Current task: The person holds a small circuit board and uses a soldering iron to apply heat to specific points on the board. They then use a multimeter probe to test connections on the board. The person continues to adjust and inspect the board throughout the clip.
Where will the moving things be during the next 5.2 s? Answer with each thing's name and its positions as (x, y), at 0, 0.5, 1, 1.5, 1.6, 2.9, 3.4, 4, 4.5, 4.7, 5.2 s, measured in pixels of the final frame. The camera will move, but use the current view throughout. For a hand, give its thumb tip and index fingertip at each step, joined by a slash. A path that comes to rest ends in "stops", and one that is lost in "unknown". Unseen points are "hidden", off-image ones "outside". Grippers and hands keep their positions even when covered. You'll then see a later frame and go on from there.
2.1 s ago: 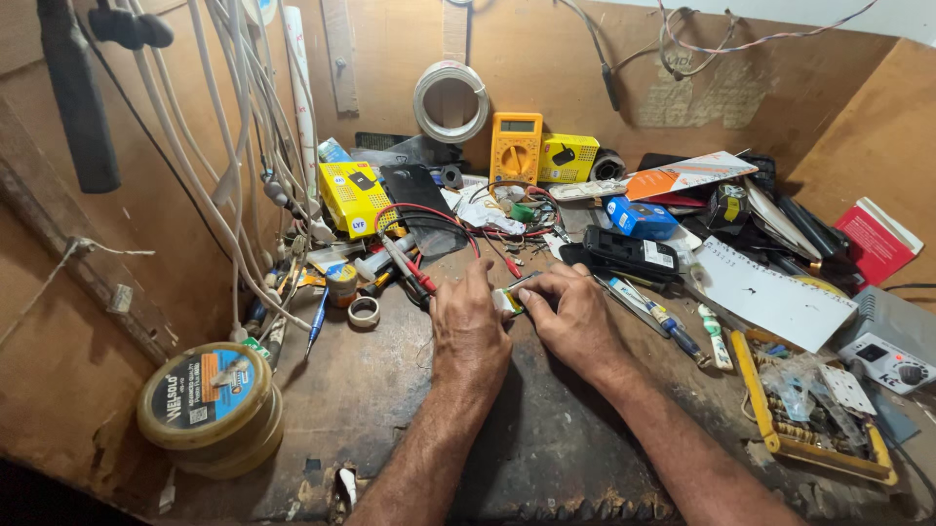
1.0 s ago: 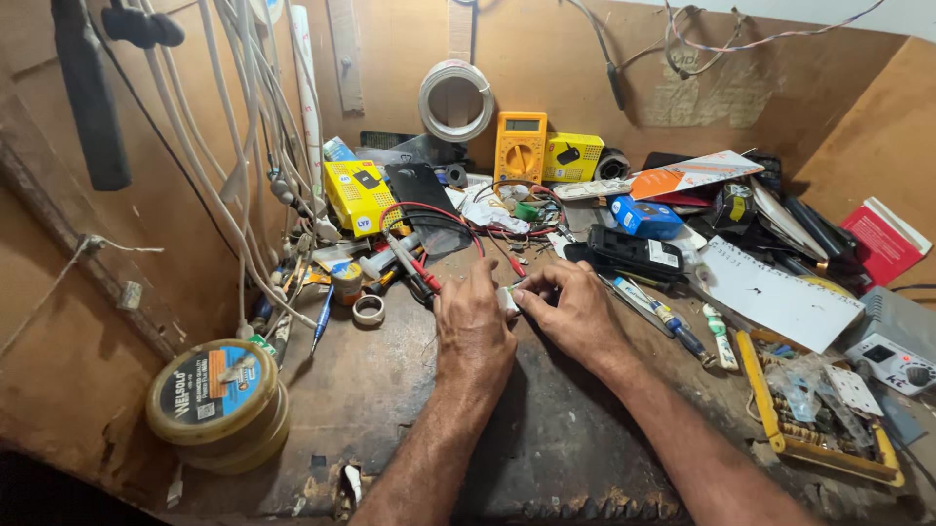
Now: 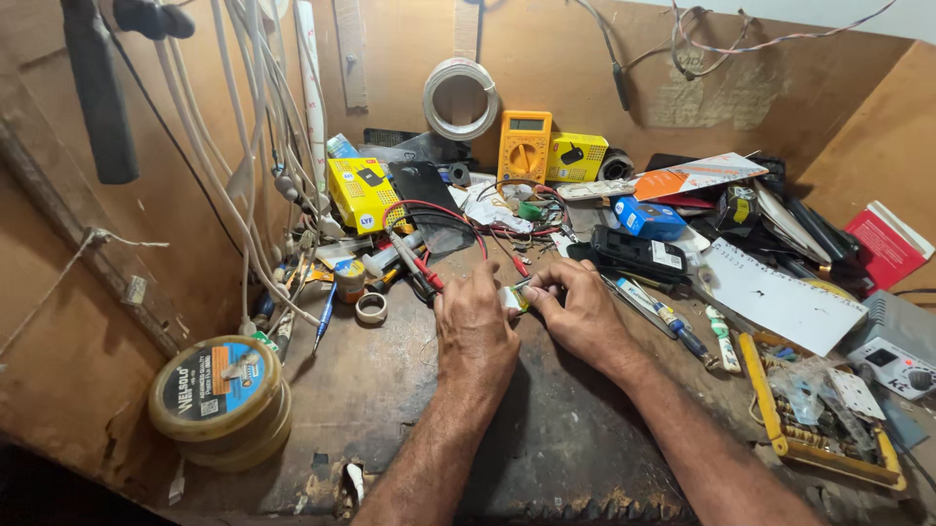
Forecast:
small phone circuit board with screen: (512, 300) (515, 299) (515, 299) (515, 299) (515, 299) (514, 302) (519, 299) (521, 302) (521, 303) (520, 304) (528, 311)
left hand: (510, 313)/(492, 264) (509, 311)/(493, 265) (505, 313)/(493, 264) (504, 313)/(492, 265) (504, 311)/(493, 264) (504, 314)/(504, 258) (511, 320)/(507, 253) (512, 321)/(509, 254) (519, 319)/(508, 256) (508, 317)/(508, 257) (573, 340)/(504, 247)
right hand: (530, 294)/(538, 294) (532, 295)/(541, 291) (531, 292)/(541, 290) (535, 288)/(544, 286) (533, 291)/(544, 289) (529, 309)/(533, 301) (531, 301)/(538, 296) (545, 292)/(554, 286) (560, 279)/(562, 271) (571, 273)/(569, 270) (592, 283)/(603, 274)

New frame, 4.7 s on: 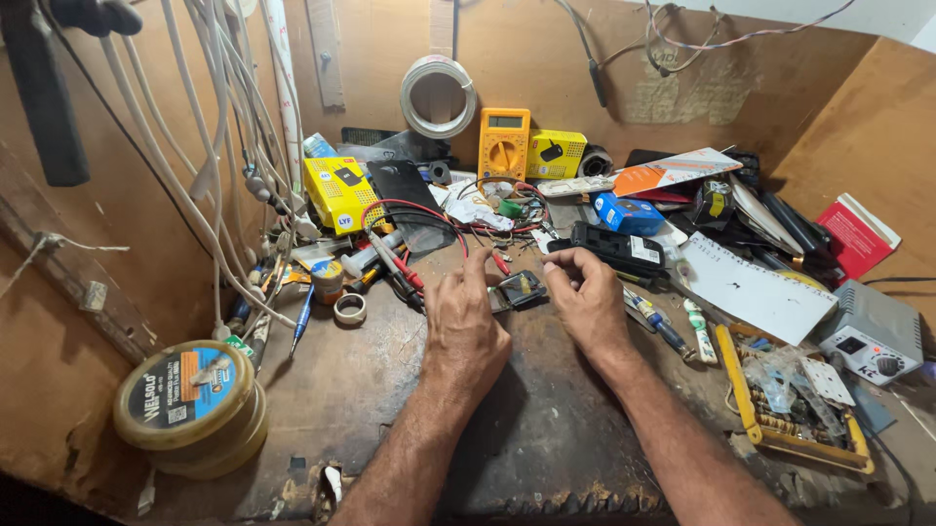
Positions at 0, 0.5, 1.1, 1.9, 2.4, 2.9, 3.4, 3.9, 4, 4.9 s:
small phone circuit board with screen: (500, 298) (508, 305) (508, 305) (508, 305) (508, 305) (508, 305) (519, 292) (512, 291) stops
purple soldering iron: hidden outside outside outside (848, 274) (681, 254) (621, 271) (620, 291) (621, 295) (617, 307)
left hand: (489, 311)/(486, 251) (552, 332)/(480, 242) (902, 378)/(860, 215) (887, 350)/(857, 333) (801, 264)/(791, 291) (667, 260)/(670, 278) (527, 306)/(516, 243) (508, 307)/(493, 244) stops
right hand: (551, 266)/(549, 263) (570, 276)/(581, 266) (928, 359)/outside outside (882, 320)/(916, 315) (716, 280)/(686, 251) (623, 268)/(621, 270) (594, 289)/(584, 281) (597, 292)/(590, 292) (581, 306)/(583, 303)

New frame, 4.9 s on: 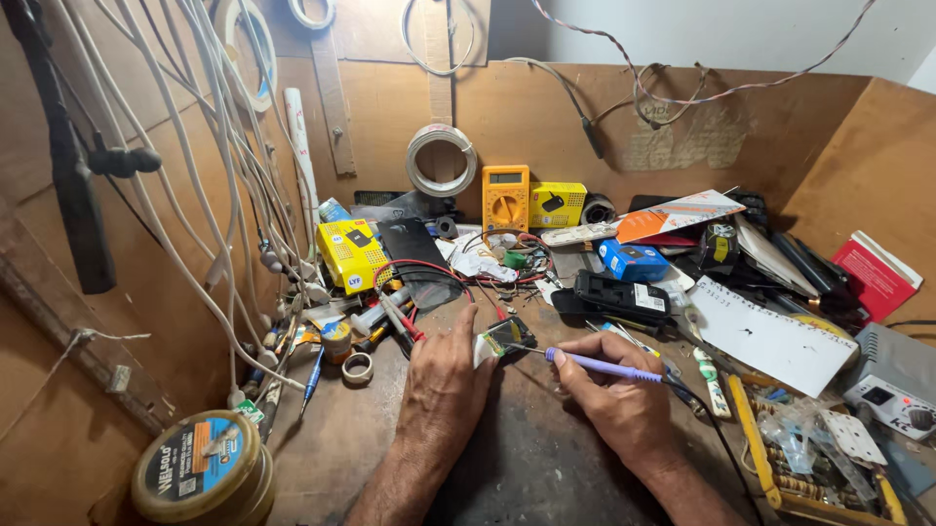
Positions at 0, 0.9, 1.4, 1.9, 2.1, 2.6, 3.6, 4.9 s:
purple soldering iron: (588, 362) (582, 368) (580, 369) (576, 370) (573, 370) (576, 369) (541, 374) (584, 363)
right hand: (559, 360)/(561, 356) (553, 367)/(555, 360) (552, 370)/(554, 361) (548, 369)/(548, 361) (547, 370)/(547, 362) (550, 366)/(550, 358) (521, 368)/(512, 344) (554, 358)/(552, 347)

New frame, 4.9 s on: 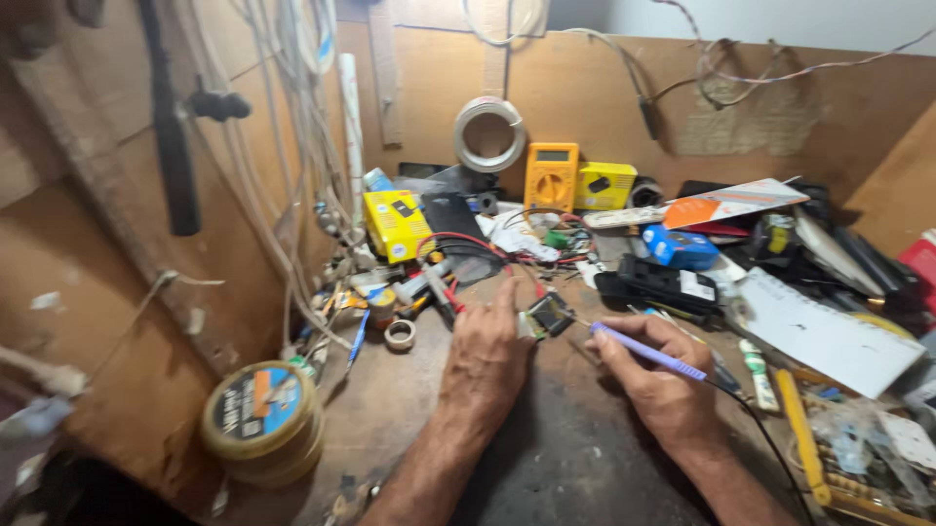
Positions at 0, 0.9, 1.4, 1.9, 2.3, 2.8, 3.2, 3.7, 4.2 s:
purple soldering iron: (633, 345) (619, 361) stops
right hand: (602, 338)/(600, 327) (587, 357)/(588, 350) stops

